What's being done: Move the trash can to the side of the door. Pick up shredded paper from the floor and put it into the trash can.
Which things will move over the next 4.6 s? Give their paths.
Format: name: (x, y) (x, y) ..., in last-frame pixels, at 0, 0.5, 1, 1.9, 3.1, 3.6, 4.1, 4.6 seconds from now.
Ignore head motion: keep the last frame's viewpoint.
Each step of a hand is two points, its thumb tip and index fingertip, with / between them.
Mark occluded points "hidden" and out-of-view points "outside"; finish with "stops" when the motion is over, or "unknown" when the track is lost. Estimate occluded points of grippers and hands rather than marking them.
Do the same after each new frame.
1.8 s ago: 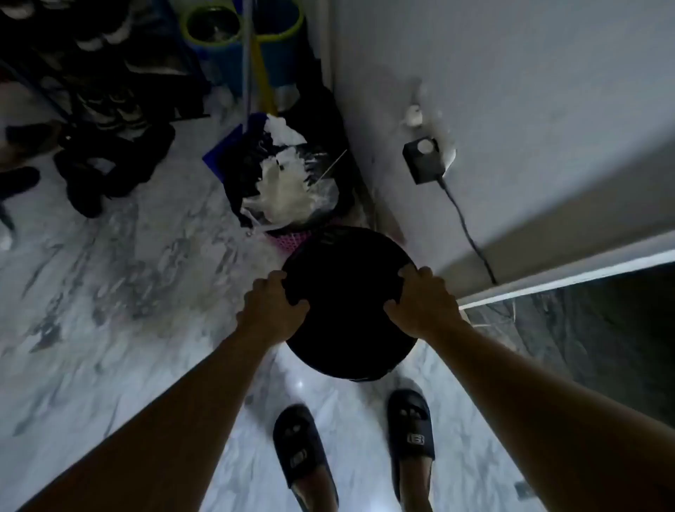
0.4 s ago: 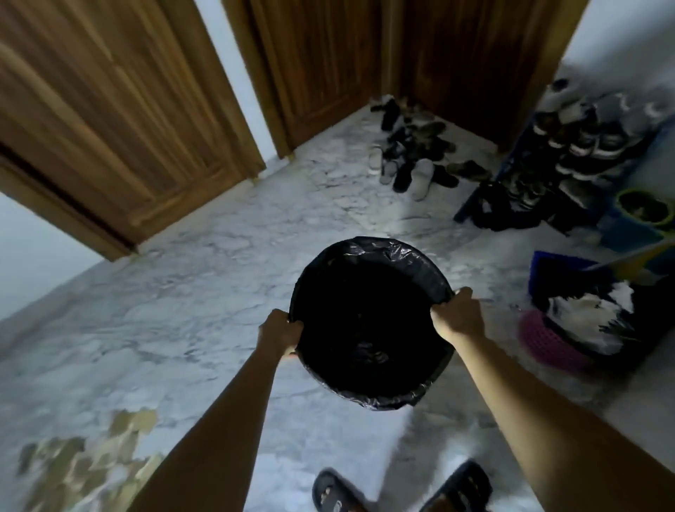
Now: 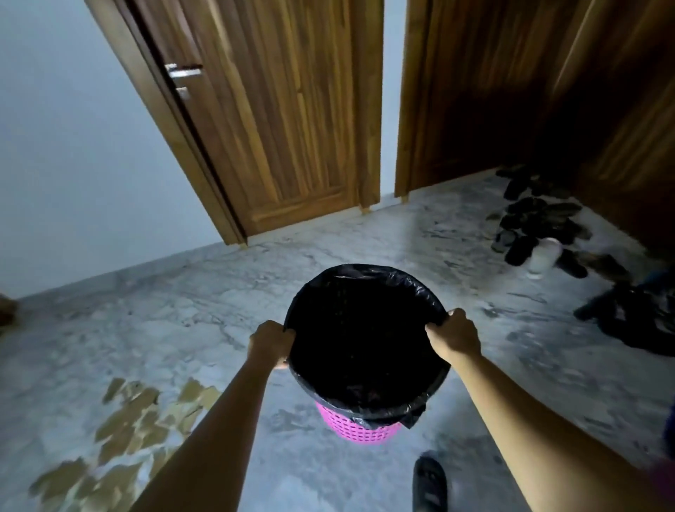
pink trash can with black liner: (366, 348) (288, 273) (268, 257) (280, 265) (310, 292) (310, 292) hidden hidden
left hand: (291, 333)/(287, 342) (234, 276)/(230, 288) (233, 258)/(229, 267) (258, 268)/(253, 269) outside outside outside outside
right hand: (426, 323)/(443, 322) (324, 245)/(338, 245) (295, 243)/(305, 244) (297, 261)/(307, 255) (142, 452)/(127, 434) outside outside outside

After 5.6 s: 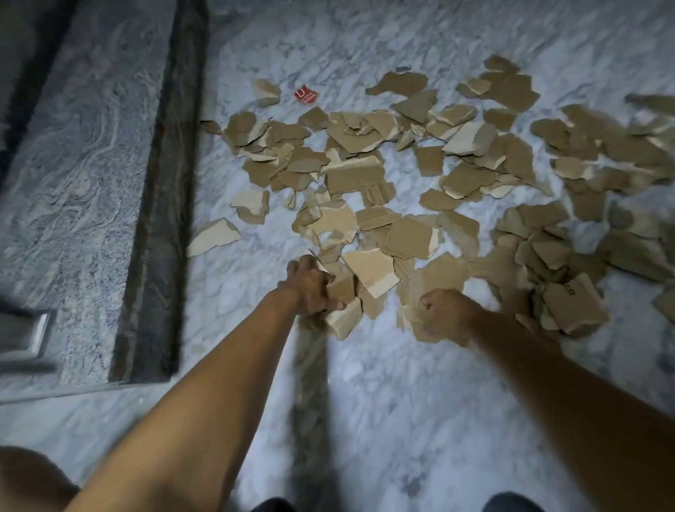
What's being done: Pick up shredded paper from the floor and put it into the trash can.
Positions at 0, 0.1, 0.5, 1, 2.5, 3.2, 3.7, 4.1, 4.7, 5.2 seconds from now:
large bunch of torn cardboard scraps: (417, 320) (410, 324) (420, 337) (367, 276) (341, 276) (373, 284) (345, 277) (347, 282) (437, 232) (477, 252)
small bunch of torn cardboard scraps: (335, 290) (337, 296) (336, 291) (336, 297) (309, 312) (302, 312) (318, 292) (314, 289) (341, 286) (408, 281)
left hand: (343, 307)/(330, 293) (340, 319)/(333, 298) (338, 307)/(326, 292) (338, 323)/(328, 300) (301, 317)/(311, 273) (304, 309)/(293, 293) (317, 304)/(317, 272) (318, 301)/(304, 272) (340, 301)/(335, 279) (400, 303)/(399, 266)
right hand: (428, 330)/(425, 322) (426, 330)/(417, 312) (424, 347)/(421, 325) (367, 286)/(376, 270) (342, 290)/(337, 266) (376, 295)/(388, 269) (348, 293)/(352, 264) (346, 301)/(356, 255) (433, 247)/(439, 216) (474, 271)/(496, 265)

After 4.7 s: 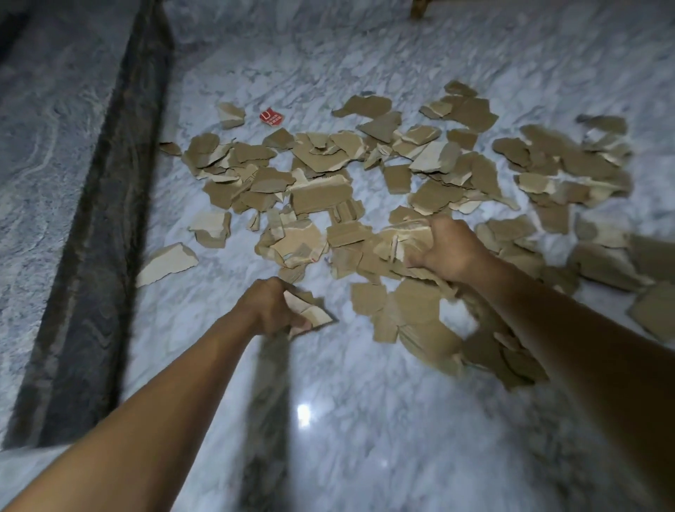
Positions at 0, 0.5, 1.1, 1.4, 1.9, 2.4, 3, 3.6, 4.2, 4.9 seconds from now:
large bunch of torn cardboard scraps: (406, 248) (449, 268) (407, 304) (414, 299) (460, 252) (436, 304) (522, 307) (514, 331) (536, 321) (625, 285)
small bunch of torn cardboard scraps: (306, 311) (375, 302) (366, 309) (367, 309) (391, 321) (392, 300) (421, 323) (424, 319) (436, 313) (435, 287)
left hand: (307, 328)/(302, 304) (373, 327)/(371, 287) (370, 327)/(357, 310) (374, 324)/(364, 307) (386, 341)/(391, 299) (388, 318)/(393, 300) (413, 349)/(427, 315) (413, 336)/(425, 310) (429, 338)/(438, 294) (426, 308)/(421, 280)
right hand: (403, 264)/(407, 231) (448, 288)/(470, 281) (421, 324)/(418, 290) (425, 325)/(420, 285) (467, 273)/(471, 238) (432, 319)/(456, 296) (533, 335)/(547, 301) (518, 354)/(521, 307) (556, 343)/(547, 293) (625, 308)/(643, 262)

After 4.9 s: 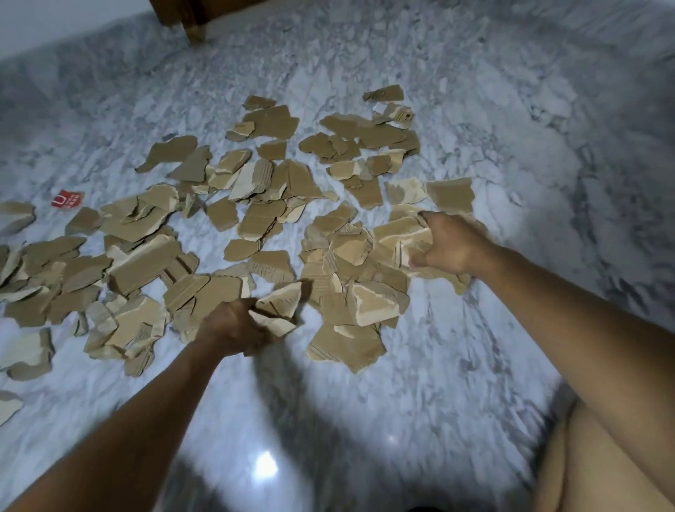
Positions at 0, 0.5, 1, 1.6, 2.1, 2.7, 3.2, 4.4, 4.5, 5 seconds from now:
large bunch of torn cardboard scraps: (406, 245) (416, 292) (333, 304) (367, 322) (316, 333) (359, 244) (388, 313) (586, 159) outside outside
small bunch of torn cardboard scraps: (276, 310) (346, 340) (272, 332) (280, 328) (242, 348) (301, 328) (304, 328) (533, 137) (637, 102) outside
left hand: (271, 336)/(264, 308) (349, 353)/(330, 322) (269, 363)/(271, 338) (273, 345)/(259, 327) (213, 369)/(233, 321) (286, 343)/(295, 303) (287, 351)/(286, 324) (562, 153)/(559, 158) outside/(657, 126) outside
right hand: (409, 266)/(413, 219) (429, 312)/(433, 287) (339, 335)/(355, 297) (384, 347)/(377, 306) (331, 347)/(323, 310) (343, 263)/(375, 235) (404, 344)/(409, 302) (609, 123)/(586, 127) outside outside

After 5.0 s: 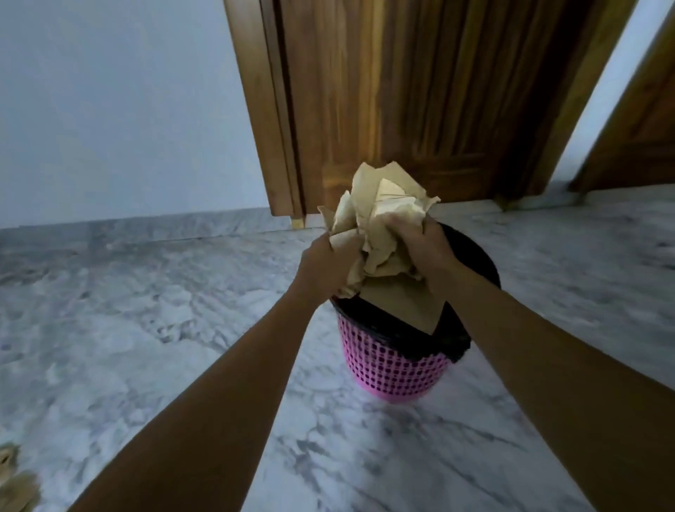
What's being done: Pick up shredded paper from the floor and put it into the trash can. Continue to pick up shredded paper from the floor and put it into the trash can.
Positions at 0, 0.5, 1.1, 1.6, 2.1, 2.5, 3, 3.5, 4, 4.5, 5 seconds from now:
large bunch of torn cardboard scraps: (385, 232) (413, 307) hidden hidden hidden hidden hidden hidden hidden hidden hidden
small bunch of torn cardboard scraps: (346, 234) (384, 304) hidden hidden hidden hidden hidden hidden hidden hidden hidden
left hand: (363, 234)/(357, 243) (377, 244)/(376, 254) outside outside outside outside outside outside outside outside outside
right hand: (389, 216)/(394, 209) (409, 248)/(421, 251) outside/(72, 504) outside outside outside outside outside outside outside outside

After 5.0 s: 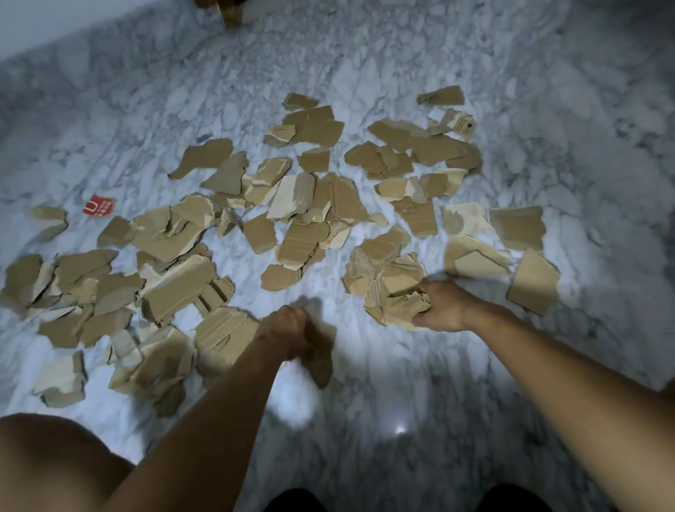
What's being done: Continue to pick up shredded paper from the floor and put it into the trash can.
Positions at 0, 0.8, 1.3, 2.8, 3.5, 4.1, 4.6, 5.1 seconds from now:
handful of brown cardboard scraps: (403, 307) (466, 293) (434, 297) (388, 302) (460, 284) (451, 299) (445, 299) (445, 298)
handful of brown cardboard scraps: (315, 343) (420, 304) (412, 303) (330, 313) (393, 296) (412, 268) (390, 254) (379, 291)
left hand: (312, 348)/(303, 327) (413, 304)/(419, 276) (406, 311)/(419, 275) (323, 317)/(315, 302) (384, 311)/(393, 263) (407, 277)/(408, 244) (382, 276)/(387, 254) (377, 304)/(376, 269)
right hand: (412, 320)/(416, 293) (474, 306)/(462, 290) (437, 308)/(442, 286) (411, 307)/(399, 273) (464, 300)/(457, 273) (462, 310)/(468, 295) (463, 291)/(466, 287) (462, 291)/(464, 288)

